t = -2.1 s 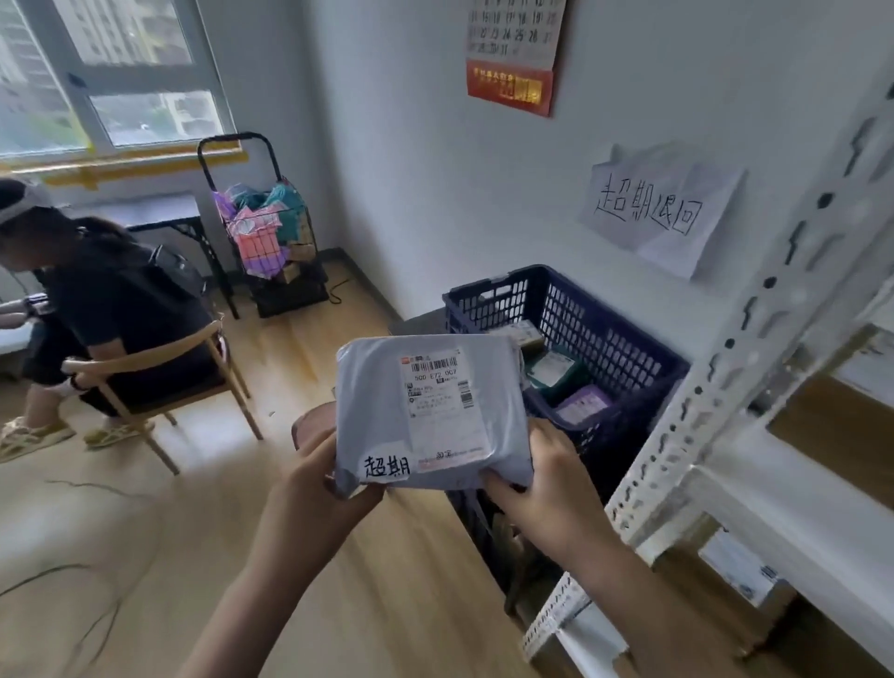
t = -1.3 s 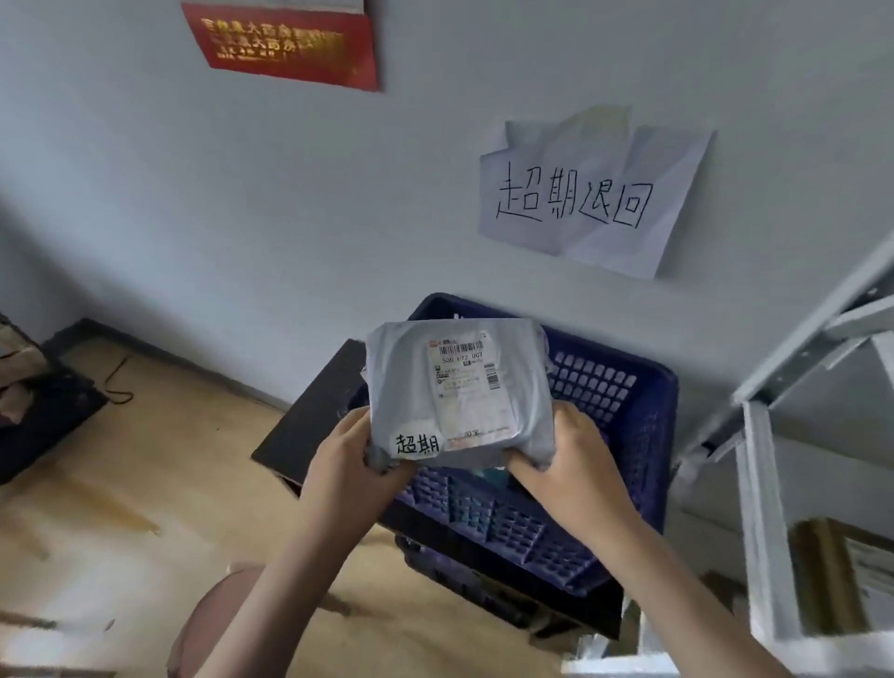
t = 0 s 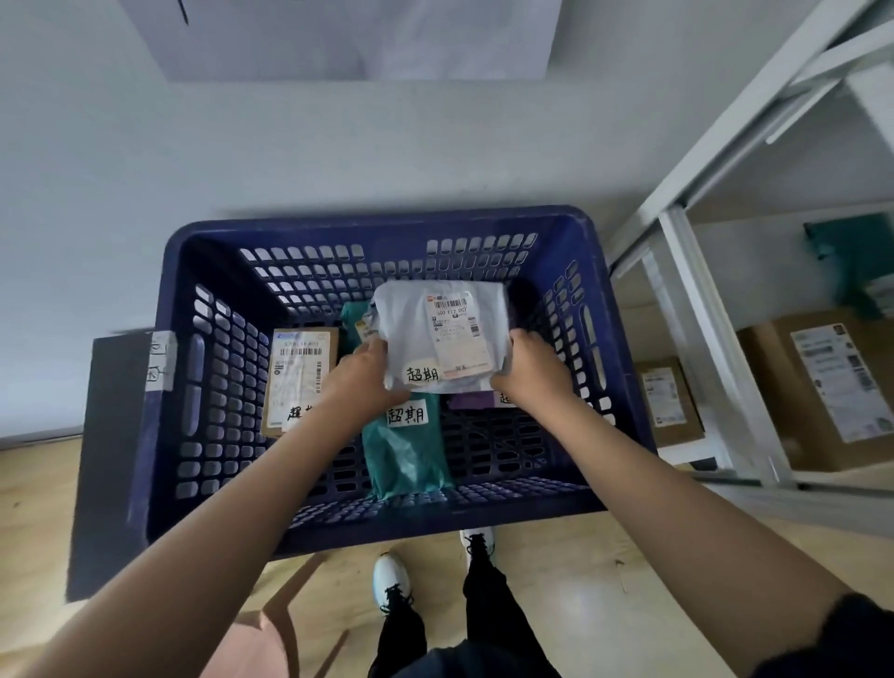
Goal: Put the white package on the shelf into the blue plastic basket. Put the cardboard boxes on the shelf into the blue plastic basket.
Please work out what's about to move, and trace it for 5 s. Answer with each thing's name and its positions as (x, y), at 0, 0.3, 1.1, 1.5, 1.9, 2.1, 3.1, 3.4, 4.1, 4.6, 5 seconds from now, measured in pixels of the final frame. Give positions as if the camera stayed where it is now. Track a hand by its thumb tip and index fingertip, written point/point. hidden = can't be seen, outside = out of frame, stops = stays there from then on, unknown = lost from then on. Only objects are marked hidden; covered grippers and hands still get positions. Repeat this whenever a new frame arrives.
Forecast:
white plastic mailer package: (440, 335) (464, 369) stops
wide cardboard box with white label: (824, 387) (824, 387) (824, 387) (824, 387) (824, 387) (824, 387) (872, 472) (857, 464) outside outside outside
left hand: (408, 391)/(386, 355) (391, 391)/(365, 338) outside/(765, 651) outside outside/(858, 587) outside/(848, 523) outside/(859, 556) (863, 557)/(829, 520) outside outside outside/(885, 549)
right hand: (491, 385)/(510, 351) (522, 392)/(545, 341) outside outside outside outside outside outside outside outside outside

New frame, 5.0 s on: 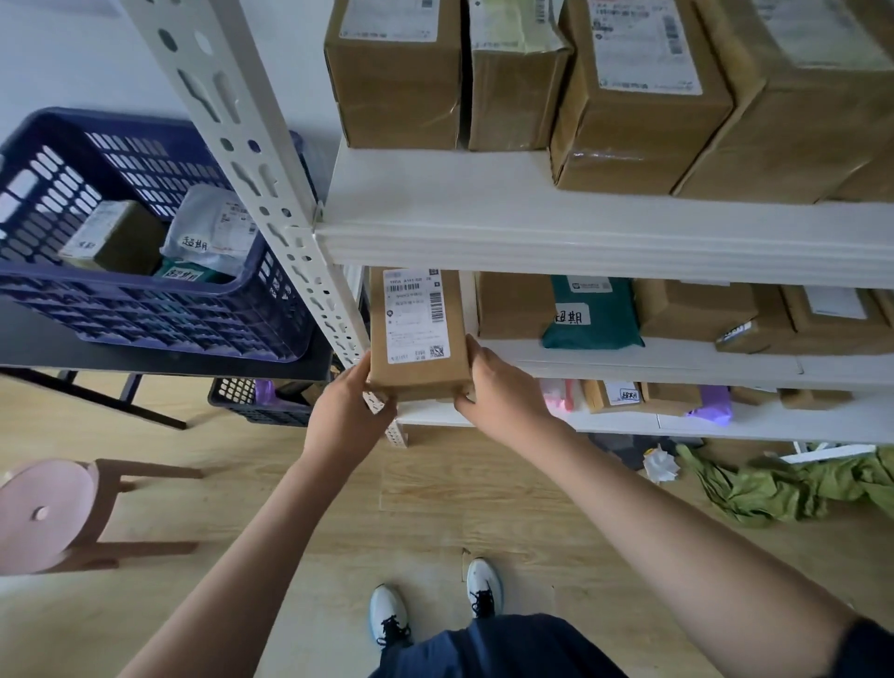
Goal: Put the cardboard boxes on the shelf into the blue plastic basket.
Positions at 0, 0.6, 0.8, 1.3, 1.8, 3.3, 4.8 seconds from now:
wide cardboard box with white label: (418, 328) (421, 306) stops
narrow cardboard box with white label: (514, 305) (514, 305) (514, 305) (516, 306) (524, 328) (529, 326) (520, 319)
left hand: (392, 399)/(386, 360) (376, 353)/(374, 348) (386, 404)/(391, 421) (496, 354)/(475, 342) (501, 404)/(488, 383) (523, 380)/(495, 321) (496, 362)/(484, 326)
right hand: (456, 392)/(464, 336) (465, 363)/(476, 350) (529, 378)/(539, 363) (545, 337)/(555, 307) (552, 406)/(558, 367) (525, 376)/(538, 324) (518, 366)/(525, 324)

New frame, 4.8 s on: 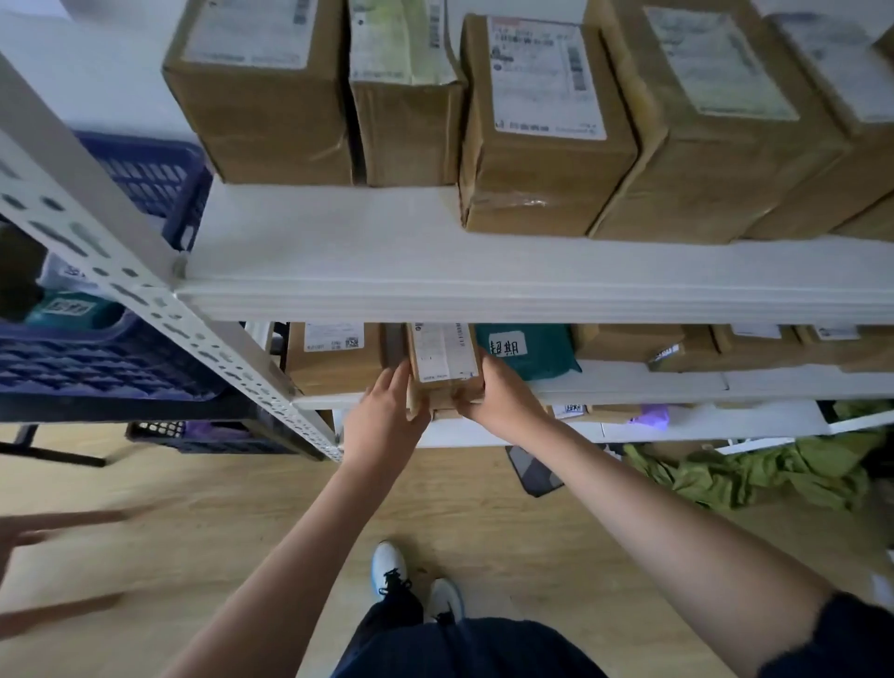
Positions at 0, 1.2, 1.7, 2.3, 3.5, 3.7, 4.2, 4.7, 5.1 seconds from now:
narrow cardboard box with white label: (444, 361) (425, 323) stops
teal plastic mailer package: (528, 350) (534, 345) (539, 379) (518, 382) (582, 430) (554, 444) (186, 661) outside outside
left hand: (425, 403)/(411, 363) (519, 384)/(487, 375) (509, 460)/(485, 432) (474, 410)/(469, 376) (612, 507)/(563, 479) (584, 533)/(534, 507) outside outside outside
right hand: (449, 404)/(456, 357) (563, 385)/(573, 374) (587, 450)/(588, 410) (564, 420)/(554, 382) (655, 459)/(686, 450) (639, 483)/(673, 472) outside/(303, 656) outside outside

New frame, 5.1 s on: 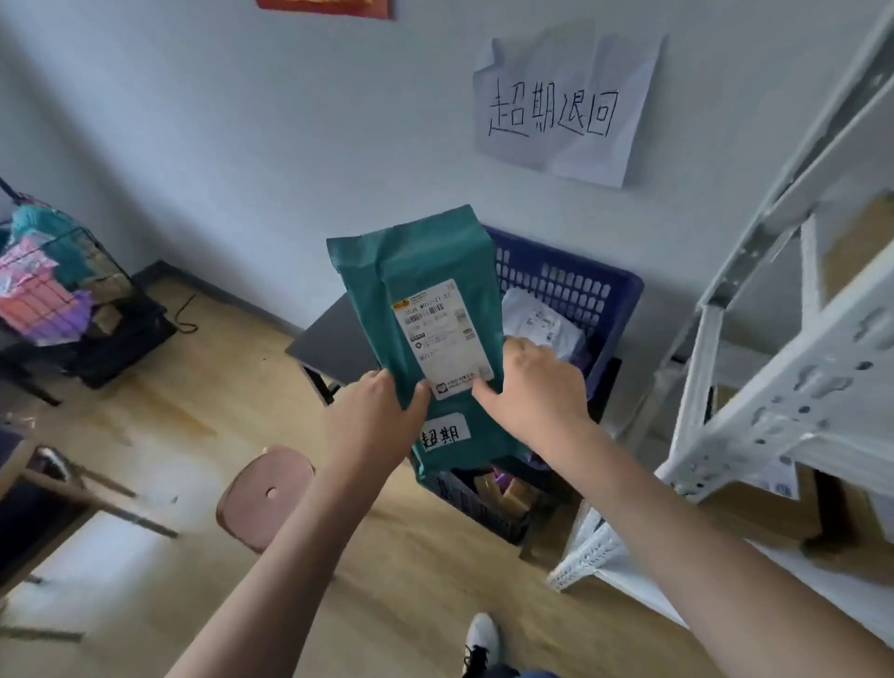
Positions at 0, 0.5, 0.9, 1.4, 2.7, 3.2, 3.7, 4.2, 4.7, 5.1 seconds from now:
teal plastic mailer package: (430, 340) (509, 291) (530, 345) (535, 354) (552, 312) (552, 312) (552, 312) hidden hidden hidden
left hand: (428, 376)/(403, 396) (487, 276)/(462, 287) (501, 331)/(480, 328) (489, 312)/(478, 309) (647, 619)/(644, 580) outside outside outside outside outside
right hand: (473, 374)/(505, 355) (514, 288)/(526, 285) (529, 341)/(538, 359) (536, 336)/(559, 340) outside outside outside outside outside outside

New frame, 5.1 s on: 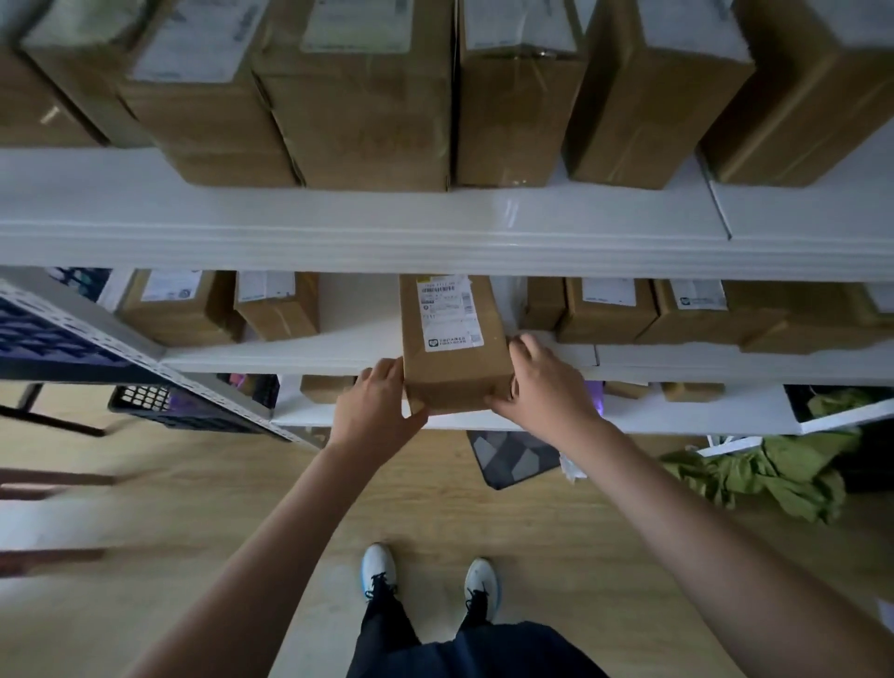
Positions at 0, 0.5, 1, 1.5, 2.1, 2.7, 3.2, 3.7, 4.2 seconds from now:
medium cardboard box with white label: (454, 341) (452, 347) (437, 351) (391, 314) (381, 299) stops
small flat cardboard box with handwritten sticker: (541, 303) (541, 303) (541, 303) (541, 303) (529, 318) (532, 319) (507, 323) (527, 329) (511, 329)
left hand: (427, 403)/(408, 372) (420, 429)/(398, 382) (415, 437)/(390, 389) (370, 336)/(358, 317) (399, 372)/(407, 367) (525, 330)/(516, 300) (496, 356)/(480, 321) (507, 349)/(504, 314) (501, 332)/(487, 320)
right hand: (486, 395)/(511, 347) (495, 419)/(524, 351) (478, 423)/(497, 356) (429, 321)/(442, 304) (520, 314)/(536, 326) (539, 320)/(554, 318) (502, 343)/(511, 326) (542, 356)/(555, 346) (526, 347)/(539, 334)

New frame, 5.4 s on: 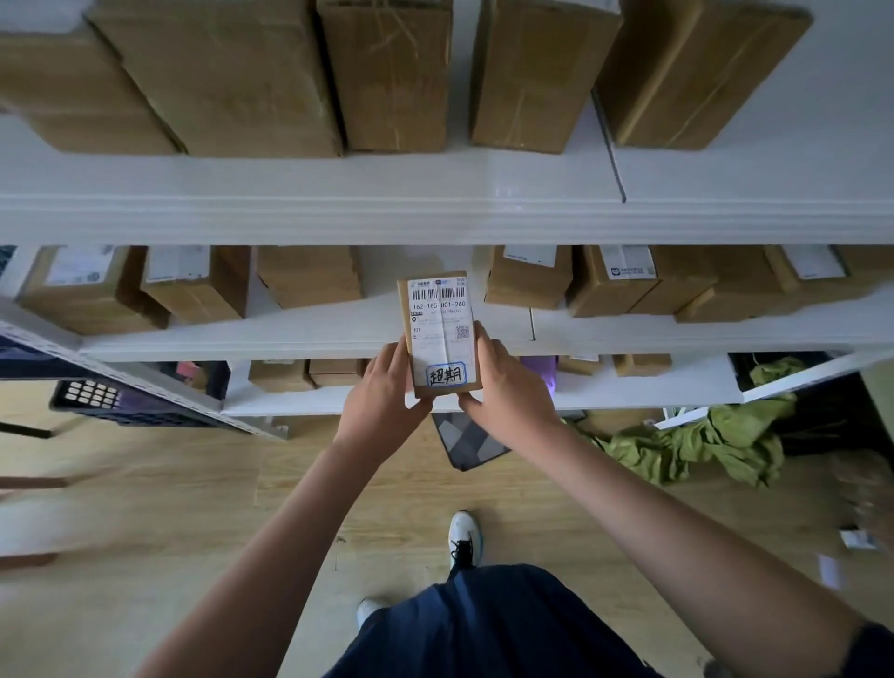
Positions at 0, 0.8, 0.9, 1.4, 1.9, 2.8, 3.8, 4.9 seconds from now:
small flat cardboard box with handwritten sticker: (440, 334) outside outside outside outside outside outside hidden
left hand: (431, 396)/(414, 337) outside outside outside outside outside outside (241, 393)/(267, 366)
right hand: (461, 397)/(478, 323) outside outside outside outside outside outside (312, 436)/(352, 414)

